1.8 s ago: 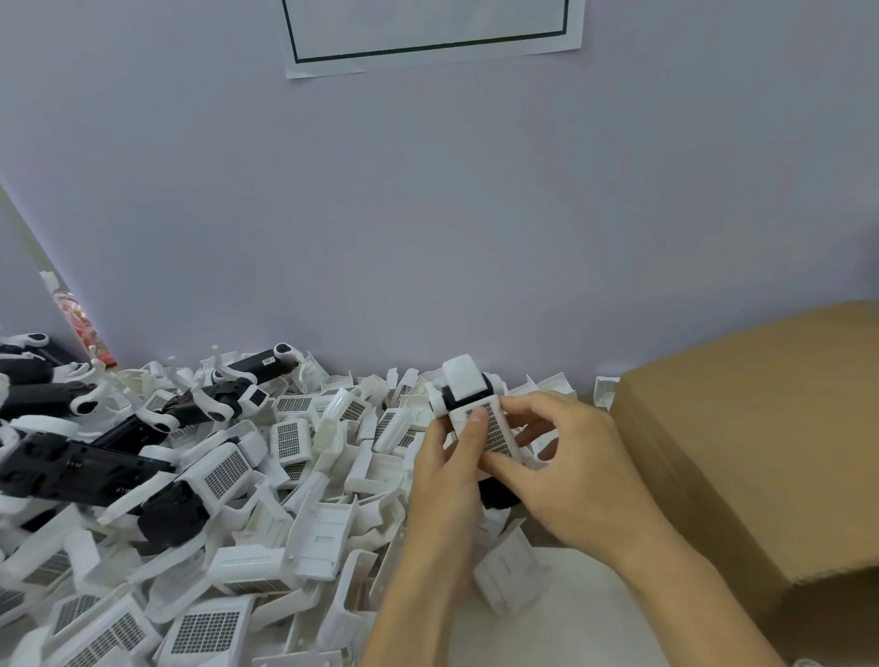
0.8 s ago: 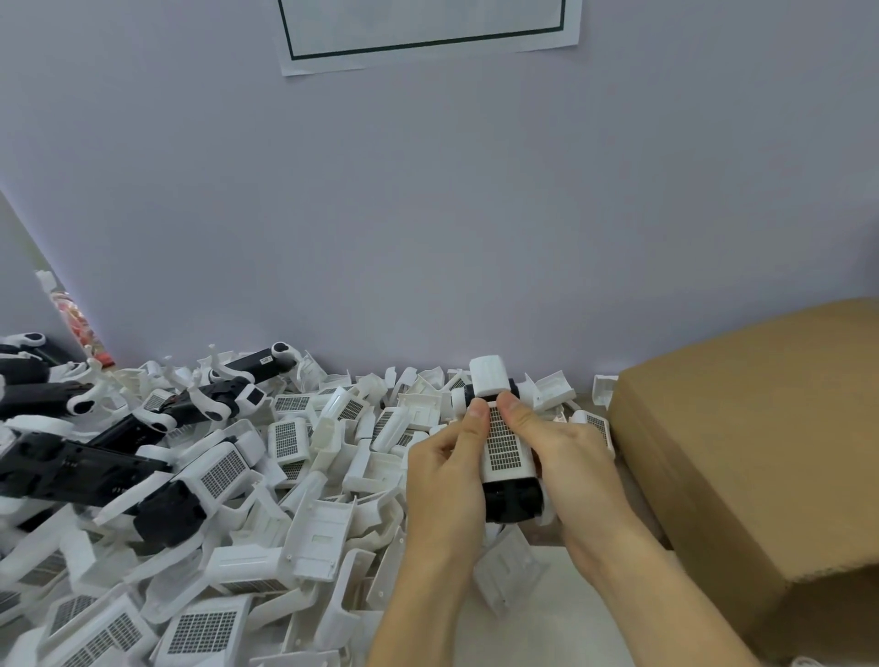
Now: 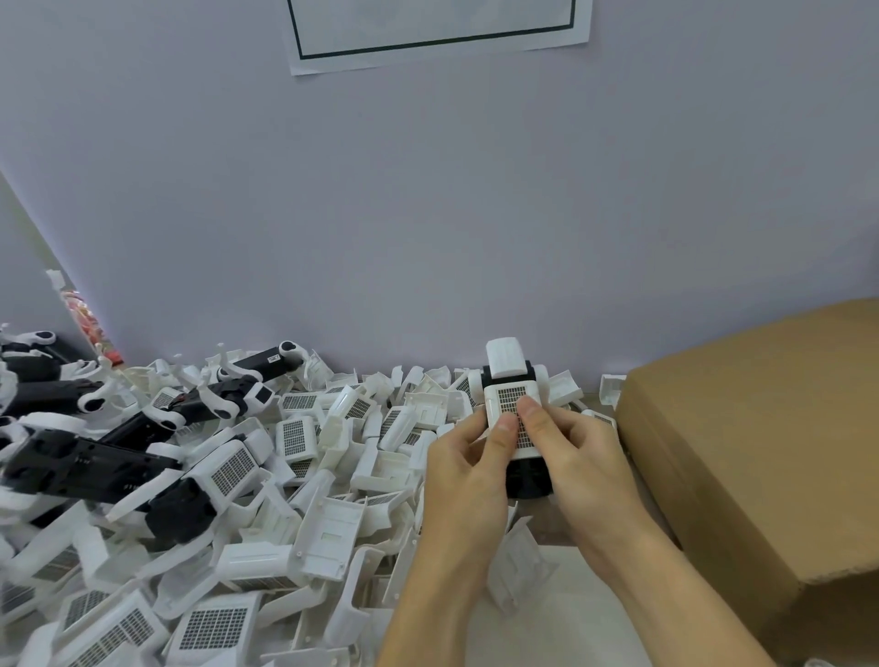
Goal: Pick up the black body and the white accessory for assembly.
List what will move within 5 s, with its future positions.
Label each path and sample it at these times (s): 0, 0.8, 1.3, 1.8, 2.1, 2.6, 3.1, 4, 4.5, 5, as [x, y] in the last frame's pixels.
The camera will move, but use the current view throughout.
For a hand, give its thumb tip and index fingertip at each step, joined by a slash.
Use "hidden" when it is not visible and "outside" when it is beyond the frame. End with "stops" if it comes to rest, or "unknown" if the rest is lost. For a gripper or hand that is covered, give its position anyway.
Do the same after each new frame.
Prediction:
black and white robot dog with grille cover: [516, 419] [495, 402] [472, 395] [538, 403] [544, 408] [546, 395] [533, 423] [760, 197] hidden hidden
left hand: [508, 413]/[533, 402] [503, 420]/[497, 393] [468, 380]/[476, 394] [437, 399]/[451, 396] [482, 389]/[481, 369] [472, 391]/[486, 373] [477, 396]/[494, 411] [437, 425]/[467, 428] [463, 427]/[493, 422] [390, 337]/[388, 325]
right hand: [518, 397]/[490, 414] [507, 415]/[491, 392] [463, 454]/[471, 394] [574, 393]/[557, 390] [588, 394]/[549, 414] [598, 374]/[556, 401] [563, 434]/[554, 410] [782, 208]/[723, 226] [570, 520]/[538, 493] [569, 548]/[542, 498]

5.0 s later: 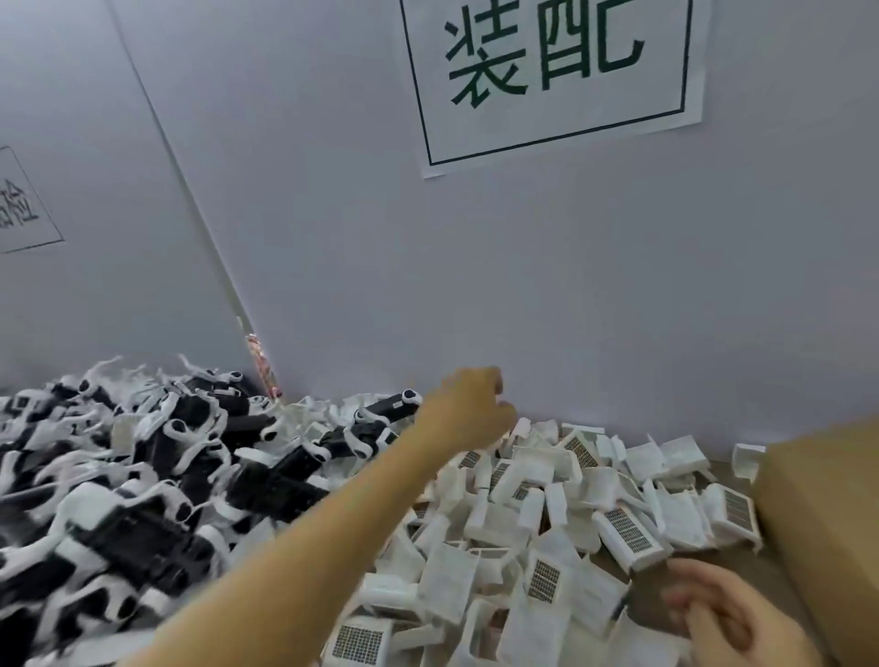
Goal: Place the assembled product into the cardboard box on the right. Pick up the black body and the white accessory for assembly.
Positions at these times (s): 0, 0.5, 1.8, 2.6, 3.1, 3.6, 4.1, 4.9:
black robot dog body with white legs: [350, 440] hidden [633, 536] [678, 557] [673, 543] [722, 580] [717, 575] [591, 525]
left hand: [501, 400]/[499, 387] [371, 461]/[387, 416] [603, 482]/[566, 483] [687, 545]/[695, 535] [687, 557]/[699, 540] [681, 593]/[731, 581] [678, 594]/[717, 581] [577, 485]/[612, 503]
right hand: [692, 643]/[659, 582] [680, 605]/[666, 563] [613, 605]/[643, 547] [643, 618]/[639, 559] [642, 611]/[638, 545] [689, 555]/[722, 521] [692, 568]/[715, 517] [694, 563]/[661, 554]

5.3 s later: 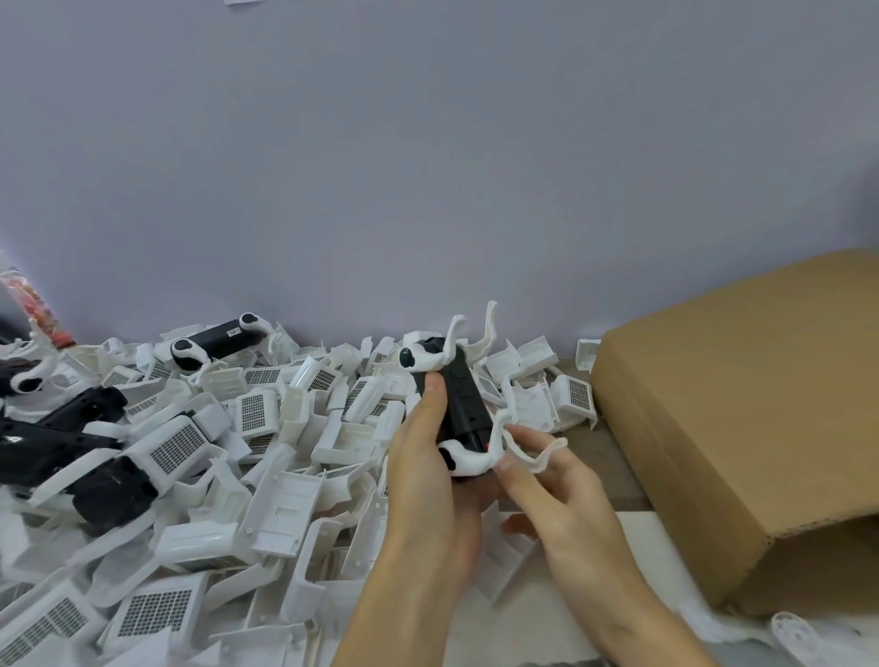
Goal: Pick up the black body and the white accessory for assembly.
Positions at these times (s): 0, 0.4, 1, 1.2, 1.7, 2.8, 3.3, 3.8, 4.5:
black robot dog body with white legs: [457, 406] [485, 412] [487, 413] [488, 412] [492, 413] [495, 410] [429, 411] [448, 390] [498, 401]
left hand: [450, 374]/[487, 388] [458, 388]/[499, 385] [459, 390]/[502, 393] [461, 390]/[504, 391] [463, 388]/[501, 390] [463, 386]/[500, 388] [417, 411]/[443, 371] [487, 392]/[450, 354] [511, 393]/[480, 375]
right hand: [493, 454]/[490, 432] [497, 453]/[479, 439] [510, 477]/[471, 450] [510, 476]/[475, 445] [493, 452]/[478, 434] [506, 469]/[479, 435] [519, 491]/[480, 438] [549, 455]/[532, 400] [527, 448]/[515, 418]

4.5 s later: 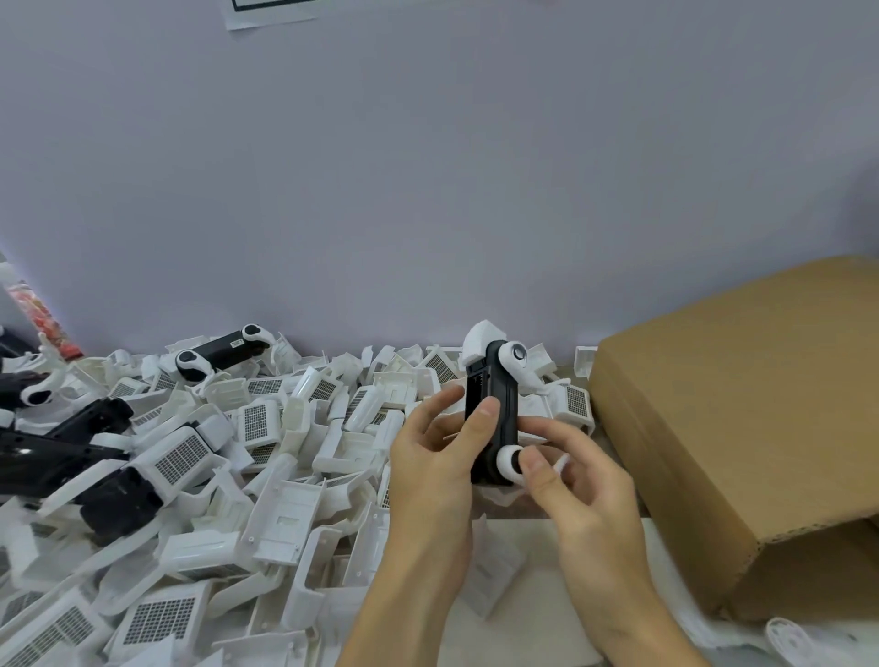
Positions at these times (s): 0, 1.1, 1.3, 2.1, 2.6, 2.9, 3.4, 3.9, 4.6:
black robot dog body with white legs: [493, 410] [420, 406] [426, 406] [475, 413] [473, 423] [472, 417] [520, 431] [517, 437] [536, 449]
white plastic grille cover: [490, 568] [490, 568] [490, 568] [546, 433] [533, 420] [552, 413] [548, 440] [533, 446] [538, 459]
left hand: [506, 401]/[476, 384] [451, 384]/[444, 380] [457, 384]/[448, 379] [515, 409]/[497, 393] [515, 418]/[502, 411] [508, 402]/[497, 395] [504, 390]/[537, 394] [533, 422]/[547, 386] [524, 425]/[546, 418]
right hand: [521, 456]/[510, 427] [490, 520]/[490, 515] [471, 556]/[465, 514] [577, 423]/[571, 420] [520, 472]/[522, 402] [538, 427]/[556, 395] [533, 426]/[537, 423] [519, 440]/[536, 468] [557, 420]/[506, 433]

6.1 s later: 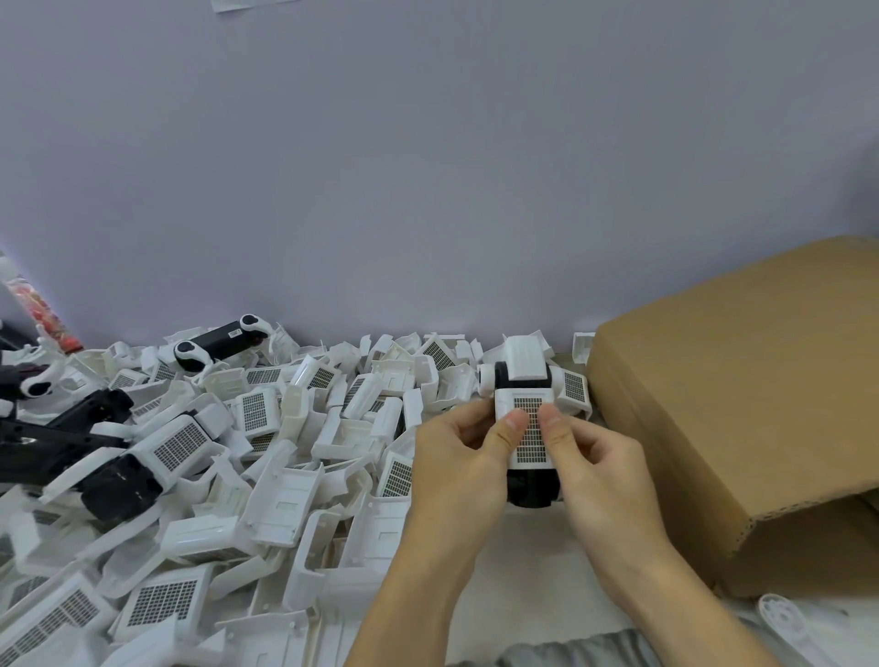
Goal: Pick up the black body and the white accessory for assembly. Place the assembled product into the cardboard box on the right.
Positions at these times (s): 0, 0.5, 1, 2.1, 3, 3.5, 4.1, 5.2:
black robot dog body with white legs: [527, 426] [529, 422] [536, 417] [537, 401] [545, 418] [543, 415] [521, 411] outside
white plastic grille cover: [526, 429] [529, 426] [538, 419] [533, 384] [555, 393] [544, 394] [531, 395] hidden
left hand: [518, 410]/[533, 401] [530, 404]/[545, 387] [548, 424]/[552, 392] [479, 385]/[517, 404] [452, 380]/[479, 363] [476, 383]/[482, 359] [465, 378]/[469, 378] [473, 349]/[483, 337]
right hand: [542, 408]/[511, 418] [552, 405]/[510, 423] [561, 406]/[518, 404] [539, 410]/[560, 382] [599, 400]/[580, 411] [593, 407]/[578, 433] [553, 425]/[542, 402] outside

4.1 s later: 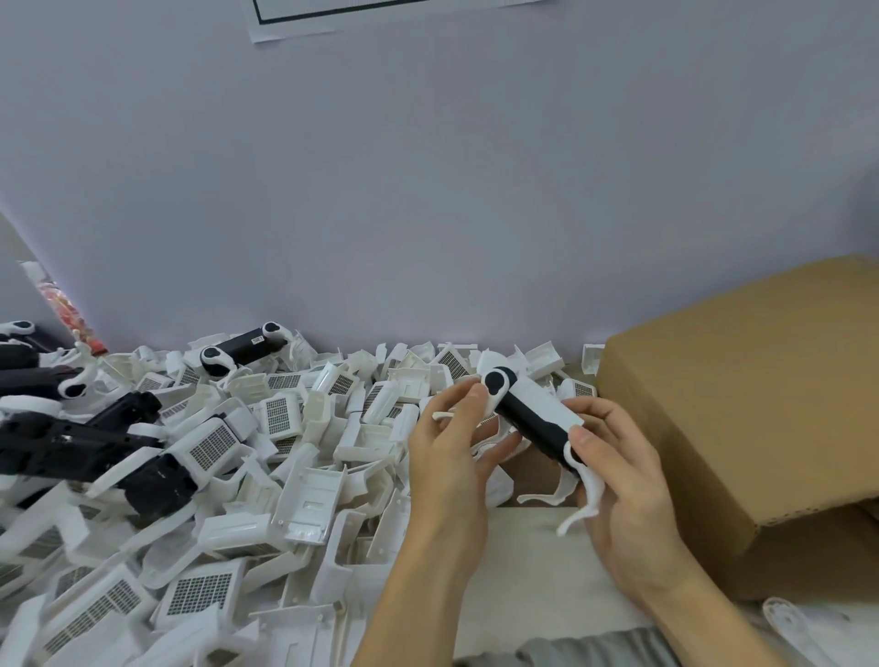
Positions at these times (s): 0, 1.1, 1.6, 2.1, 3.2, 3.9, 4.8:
black robot dog body with white legs: [537, 419] outside hidden hidden hidden hidden hidden
black robot dog body with white legs: [244, 348] [244, 348] [244, 348] [244, 348] hidden [549, 449] [561, 444]
left hand: [483, 387]/[488, 387] [495, 361]/[504, 350] unknown
right hand: [568, 433]/[557, 411] outside unknown

